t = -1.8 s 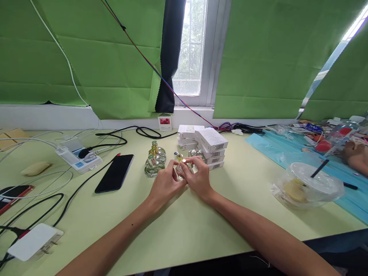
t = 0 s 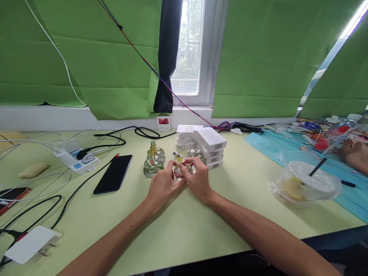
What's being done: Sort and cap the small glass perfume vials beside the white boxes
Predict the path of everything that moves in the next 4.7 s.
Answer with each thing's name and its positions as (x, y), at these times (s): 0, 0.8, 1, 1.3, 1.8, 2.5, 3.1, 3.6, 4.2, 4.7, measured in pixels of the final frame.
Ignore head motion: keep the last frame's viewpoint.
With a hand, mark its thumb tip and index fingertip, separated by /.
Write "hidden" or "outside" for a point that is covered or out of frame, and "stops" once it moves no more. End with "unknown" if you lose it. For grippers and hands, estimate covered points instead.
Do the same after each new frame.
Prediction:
left hand: (186, 174)/(179, 169) (185, 174)/(177, 173) (185, 174)/(176, 173) (185, 175)/(175, 175) (183, 176)/(176, 177) (184, 180)/(179, 169) (187, 182)/(180, 163) (188, 183)/(185, 170) stops

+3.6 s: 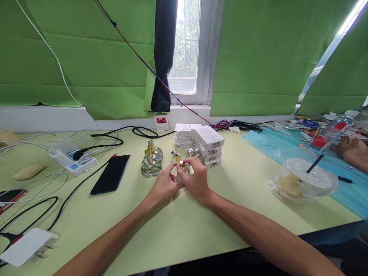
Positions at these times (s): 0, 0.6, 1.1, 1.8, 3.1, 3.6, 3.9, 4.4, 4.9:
left hand: (186, 182)/(183, 169) (186, 182)/(183, 168) (185, 181)/(182, 169) (187, 180)/(182, 170) (182, 179)/(178, 155) (163, 163)/(168, 160) (165, 163)/(170, 162) (165, 162)/(170, 162) (168, 162)/(170, 162)
right hand: (181, 165)/(181, 166) (181, 166)/(181, 166) (181, 166)/(181, 166) (181, 166)/(181, 166) (180, 168)/(186, 156) (175, 173)/(183, 157) (178, 173)/(180, 158) stops

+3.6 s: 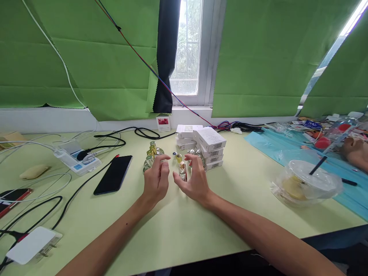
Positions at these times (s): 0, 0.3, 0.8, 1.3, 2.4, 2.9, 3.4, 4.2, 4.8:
left hand: (165, 163)/(170, 161) (167, 163)/(172, 163) (167, 163)/(171, 163) (170, 163)/(172, 163) (169, 165)/(179, 157) (172, 166)/(179, 158) (172, 167)/(181, 159) (172, 168)/(181, 157) (171, 169)/(178, 168)

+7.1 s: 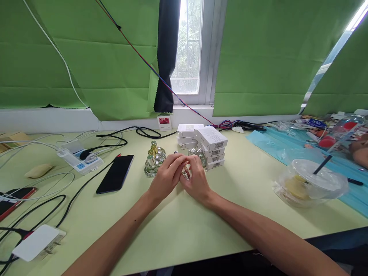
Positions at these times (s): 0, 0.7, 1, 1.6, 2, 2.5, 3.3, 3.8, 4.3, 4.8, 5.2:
left hand: (183, 165)/(189, 160) (182, 167)/(191, 160) (182, 166)/(190, 160) (183, 166)/(186, 160) (182, 165)/(188, 159) (182, 166)/(188, 160) (181, 166)/(186, 160) (179, 171)/(187, 158) (188, 182)/(186, 159) stops
right hand: (183, 172)/(181, 164) (185, 171)/(181, 165) (185, 170)/(181, 166) (185, 168)/(182, 165) (184, 167)/(181, 162) (185, 167)/(180, 163) (183, 167)/(182, 162) (182, 167)/(183, 160) stops

